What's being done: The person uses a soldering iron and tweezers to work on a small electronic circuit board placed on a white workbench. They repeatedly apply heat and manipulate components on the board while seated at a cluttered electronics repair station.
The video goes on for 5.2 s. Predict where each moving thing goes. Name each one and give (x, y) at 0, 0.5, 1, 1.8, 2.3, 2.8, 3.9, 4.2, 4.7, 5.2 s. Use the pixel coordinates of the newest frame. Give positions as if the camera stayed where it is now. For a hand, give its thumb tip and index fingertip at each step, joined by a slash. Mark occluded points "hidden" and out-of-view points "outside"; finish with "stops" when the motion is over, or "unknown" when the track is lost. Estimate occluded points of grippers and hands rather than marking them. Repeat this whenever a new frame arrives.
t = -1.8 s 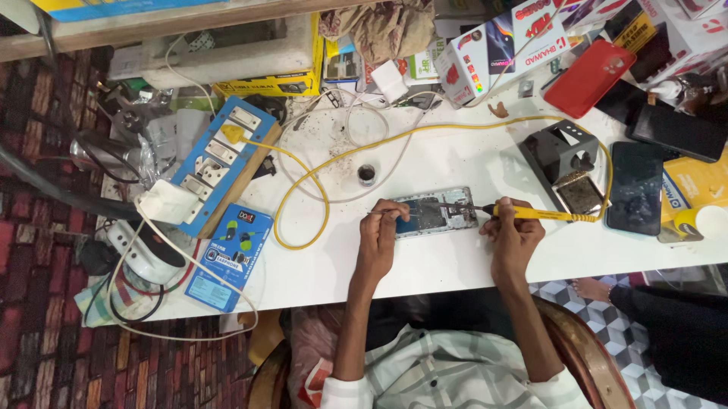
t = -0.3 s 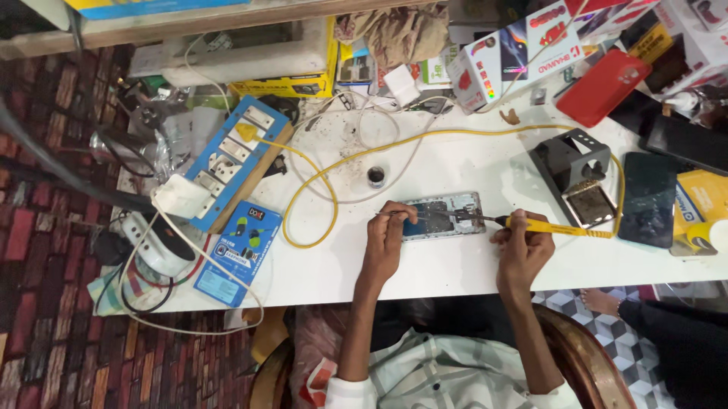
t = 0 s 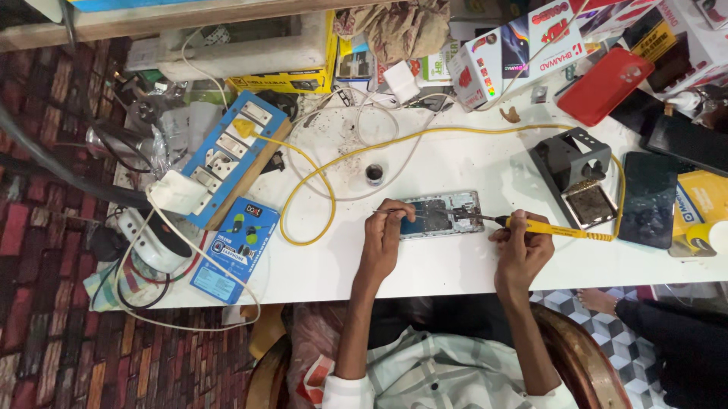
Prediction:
yellow soldering iron: (535, 226) (539, 225) (544, 228) (548, 226) (554, 230) (552, 233) (532, 227) (540, 231) (538, 234) (532, 233)
right hand: (520, 212)/(513, 218) (527, 212)/(525, 219) (529, 214)/(530, 221) (535, 212)/(528, 217) (540, 215)/(528, 213) (542, 213)/(529, 218) (514, 213)/(507, 219) (526, 215)/(514, 219) (526, 217)/(513, 224) (519, 216)/(506, 223)

